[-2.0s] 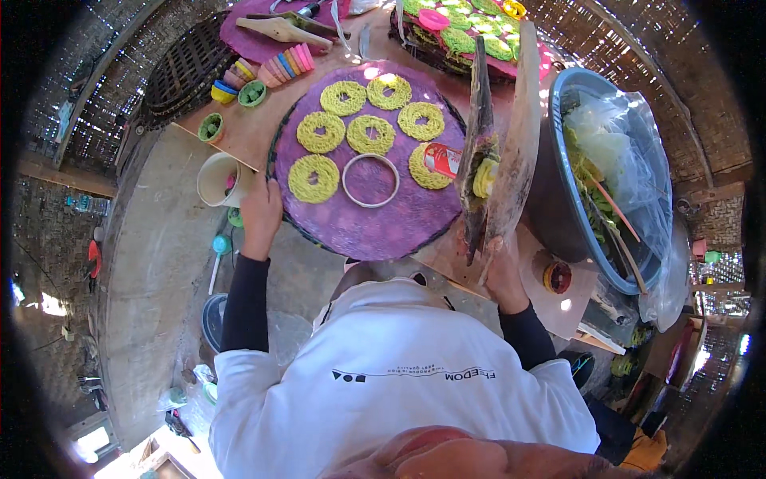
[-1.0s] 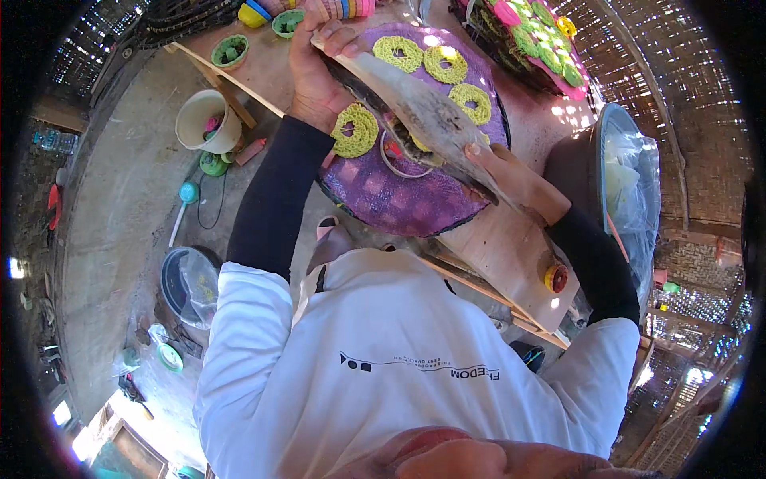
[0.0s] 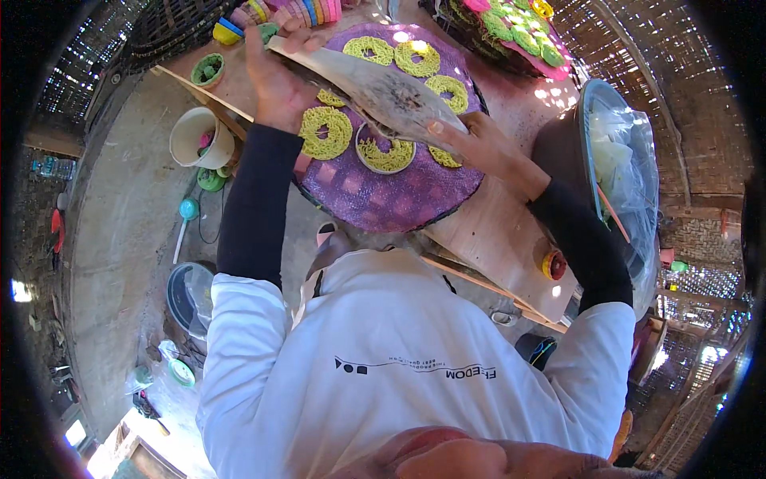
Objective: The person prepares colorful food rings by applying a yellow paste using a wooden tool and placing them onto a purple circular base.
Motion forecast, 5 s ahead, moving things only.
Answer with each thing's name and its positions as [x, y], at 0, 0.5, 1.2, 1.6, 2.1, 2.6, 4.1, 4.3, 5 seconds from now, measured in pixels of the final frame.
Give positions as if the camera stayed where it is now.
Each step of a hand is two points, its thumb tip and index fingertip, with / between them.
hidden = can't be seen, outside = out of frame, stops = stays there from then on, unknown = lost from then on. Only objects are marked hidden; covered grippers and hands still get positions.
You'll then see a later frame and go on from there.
wooden press handle with white plunger: [385, 96] [377, 102] [635, 232] [581, 166] [514, 66] [400, 50] [469, 55] [493, 37] [534, 11]
wooden press handle with dough barrel: [377, 127] [407, 140] [458, 167] [500, 210] [420, 126] [308, 135] [430, 117] [498, 96] [521, 77]
brown-handled dough knife: [619, 249] [619, 249] hidden hidden hidden [591, 194] [599, 214] [634, 202] [609, 172]
left hand: [258, 27]/[281, 30] [412, 139]/[409, 82] [454, 188]/[471, 155] [527, 201]/[544, 154] [476, 75]/[447, 15] [329, 60]/[286, 26] [448, 81]/[422, 34] [503, 83]/[487, 39] [547, 50]/[541, 16]
right hand: [432, 129]/[438, 133] [454, 133]/[468, 128] [629, 219]/[659, 204] [657, 211]/[645, 204] [581, 207]/[587, 207] [603, 221]/[605, 223] [606, 226]/[606, 225] [648, 235]/[647, 227] [606, 235]/[623, 199]

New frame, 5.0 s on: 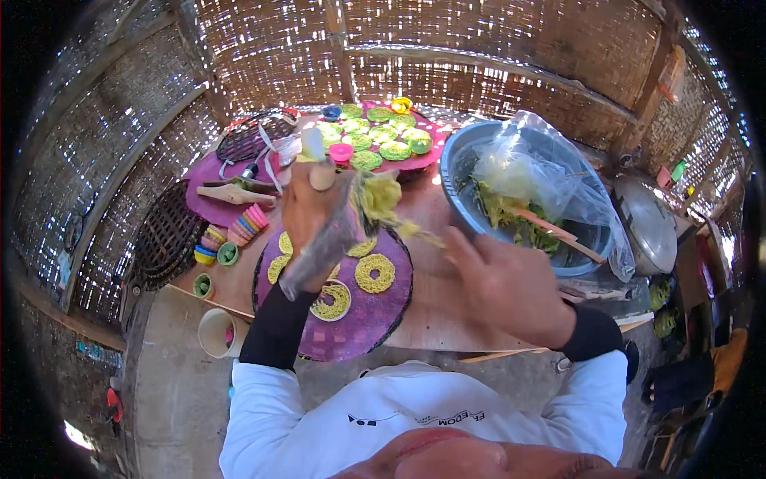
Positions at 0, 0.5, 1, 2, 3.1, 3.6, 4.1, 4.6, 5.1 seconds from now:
wooden press handle with white plunger: [318, 174] [323, 188] [302, 192] [334, 258] [381, 251] [365, 241] [327, 243] [314, 260] [322, 271]
wooden press handle with dough barrel: [341, 222] [358, 230] [342, 214] [236, 246] [352, 307] [342, 273] [319, 272] [311, 285] [321, 295]
brown-handled dough knife: [421, 234] [408, 230] [429, 219] hidden [512, 251] hidden hidden hidden hidden
left hand: [348, 186]/[322, 174] [353, 187]/[321, 179] [338, 200]/[322, 178] [257, 237]/[255, 214] [381, 333]/[370, 298] [355, 311]/[346, 255] [220, 226]/[243, 218] [227, 249]/[244, 239] [238, 259]/[259, 251]
right hand: [470, 271]/[455, 237] [461, 255]/[439, 221] [473, 257]/[469, 233] [530, 231]/[524, 220] [392, 322]/[395, 230] [411, 284]/[392, 289] [389, 246]/[395, 272] [353, 260]/[380, 283] [364, 266]/[393, 292]

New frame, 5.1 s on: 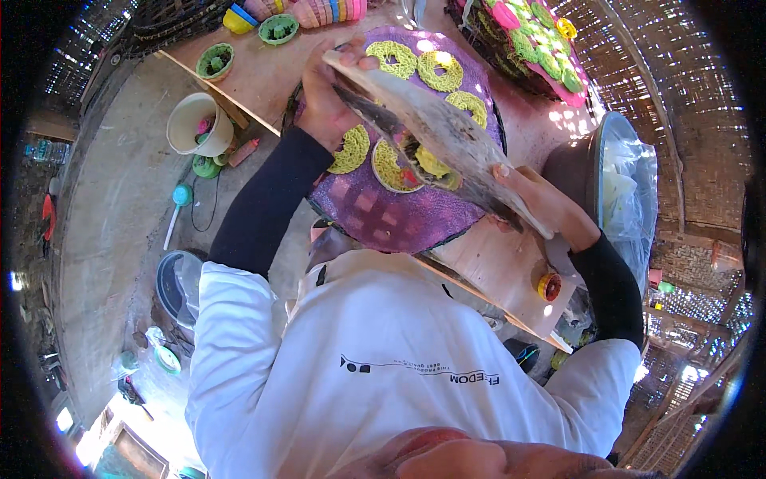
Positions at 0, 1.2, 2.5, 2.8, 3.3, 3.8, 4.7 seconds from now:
wooden press handle with white plunger: [440, 129] [276, 70] [402, 131] [367, 156] [383, 167] [344, 159] [283, 110]
wooden press handle with dough barrel: [416, 156] [254, 125] [379, 190] [346, 194] [369, 200] [337, 195] [246, 178]
white ring mold: [400, 164] [404, 162] [356, 202] stops
left hand: [315, 38]/[356, 44] [287, 134]/[279, 116] [172, 93]/[278, 9] [190, 91]/[223, 107] [237, 100]/[250, 133] [199, 100]/[207, 135] [307, 165]/[288, 134]
right hand: [499, 165]/[489, 205] [394, 186]/[434, 123] [490, 204]/[447, 201] [428, 178]/[421, 208] [443, 186]/[458, 212] [399, 190]/[425, 191] [429, 204]/[403, 192]

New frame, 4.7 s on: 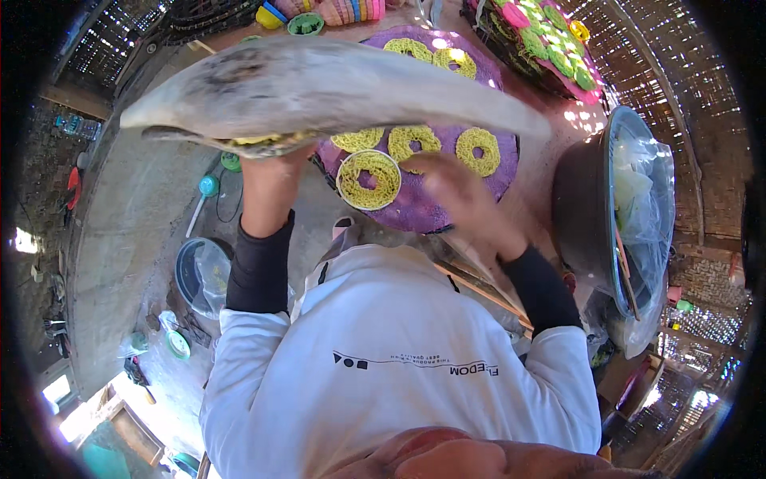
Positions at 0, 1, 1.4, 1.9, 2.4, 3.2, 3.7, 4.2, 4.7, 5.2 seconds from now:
wooden press handle with white plunger: [299, 86] [295, 83] [273, 86] [267, 94] [276, 81] [547, 185] [644, 297] [599, 109] [486, 23] [473, 32]
wooden press handle with dough barrel: [263, 144] [267, 130] [248, 137] [246, 140] [254, 135] [481, 137] [456, 177] [516, 129] [374, 77] [376, 83]
white ring mold: [369, 180] [369, 180] [367, 181] [369, 182] [457, 202] [450, 192] stops
pink spatula: [622, 263] [622, 263] [622, 263] [622, 263] [622, 263] [622, 263] [622, 263] [622, 263] [614, 223] [633, 227]
left hand: [318, 135]/[303, 108] [304, 127]/[299, 115] [288, 128]/[280, 115] [285, 129]/[276, 118] [292, 116]/[286, 115] [482, 158]/[530, 110] [462, 238]/[487, 193] [556, 119]/[572, 43] [437, 8]/outside [431, 16]/outside
right hand: [434, 178]/[410, 170] [412, 204]/[401, 190] [376, 211]/[379, 146] [377, 212]/[377, 146] [452, 229]/[480, 174] [644, 73]/[619, 48] [707, 278]/[701, 273] [608, 191]/[601, 182] [616, 238]/[617, 240] [630, 241]/[629, 242]

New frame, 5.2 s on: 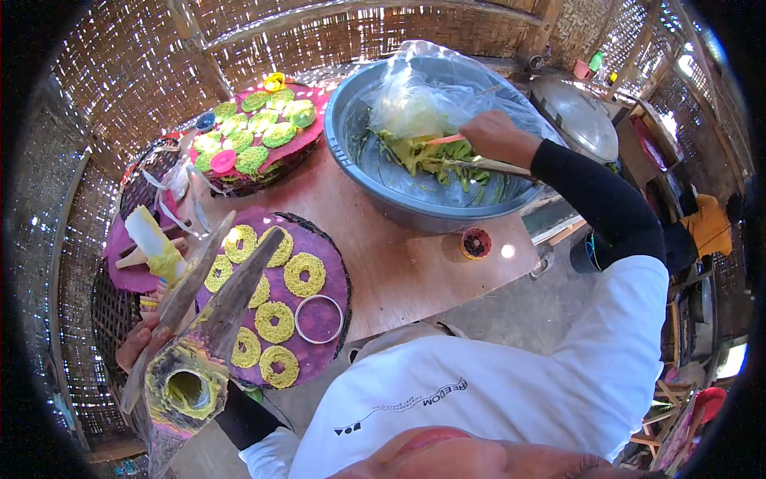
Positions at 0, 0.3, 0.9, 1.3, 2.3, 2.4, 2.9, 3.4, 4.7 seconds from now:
wooden press handle with white plunger: [180, 299] [168, 325] [171, 316] [171, 323] [176, 318] [182, 303] [180, 308] [184, 287] [197, 252]
wooden press handle with dough barrel: [188, 383] [183, 410] [189, 401] [189, 407] [191, 398] [190, 385] [196, 391] [202, 353] [218, 310]
brown-handled dough knife: [493, 165] [493, 165] [490, 142] [485, 137] [476, 137] [476, 141] [478, 135] [469, 148] [467, 134]
pink spatula: [449, 140] [458, 132] [497, 148] stops
left hand: [162, 335]/[135, 326] [157, 363]/[132, 353] [155, 358]/[132, 341] [158, 374]/[133, 357] [160, 353]/[145, 340] [161, 350]/[146, 337] [163, 351]/[145, 334] [174, 313]/[150, 313] [210, 260]/[165, 267]
right hand: [473, 139]/[475, 138] [490, 129]/[489, 128] [472, 158]/[476, 157] [468, 142]/[472, 141] [464, 153]/[467, 148] [459, 152]/[463, 148] [469, 143]/[470, 140] [489, 146]/[481, 145] [443, 148]/[445, 146]

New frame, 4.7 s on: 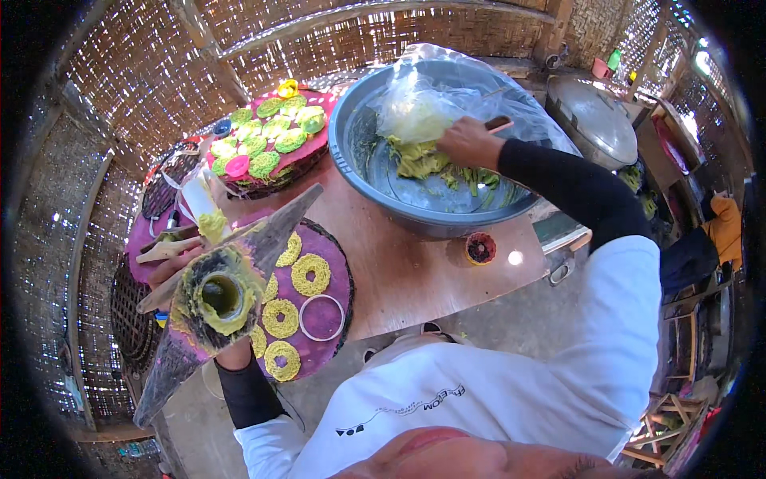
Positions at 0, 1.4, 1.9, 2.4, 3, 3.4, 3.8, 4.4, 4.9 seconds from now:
wooden press handle with white plunger: [206, 245] [228, 172] [200, 200] [199, 210] [201, 212] [221, 201] [218, 180] [248, 270] [312, 305]
wooden press handle with dough barrel: [221, 297] [272, 198] [244, 211] [242, 221] [248, 221] [289, 240] [257, 204] [143, 299] [163, 286]
brown-handled dough knife: [467, 138] [330, 205] [291, 215] [319, 201] [318, 230] [362, 229] [349, 237] [426, 215] [483, 199]
left hand: [217, 253]/[177, 257] [291, 179]/[241, 168] [184, 229]/[212, 175] [192, 245]/[213, 191] [191, 233]/[215, 187] [273, 203]/[254, 197] [265, 204]/[246, 183] [148, 286]/[143, 256] [186, 288]/[184, 245]
right hand: [453, 152]/[456, 150] [407, 210]/[366, 181] [363, 242]/[343, 238] [384, 235]/[371, 207] [375, 255]/[363, 234] [404, 229]/[399, 227] [430, 248]/[404, 220] [447, 162]/[449, 158] [335, 293]/[306, 297]

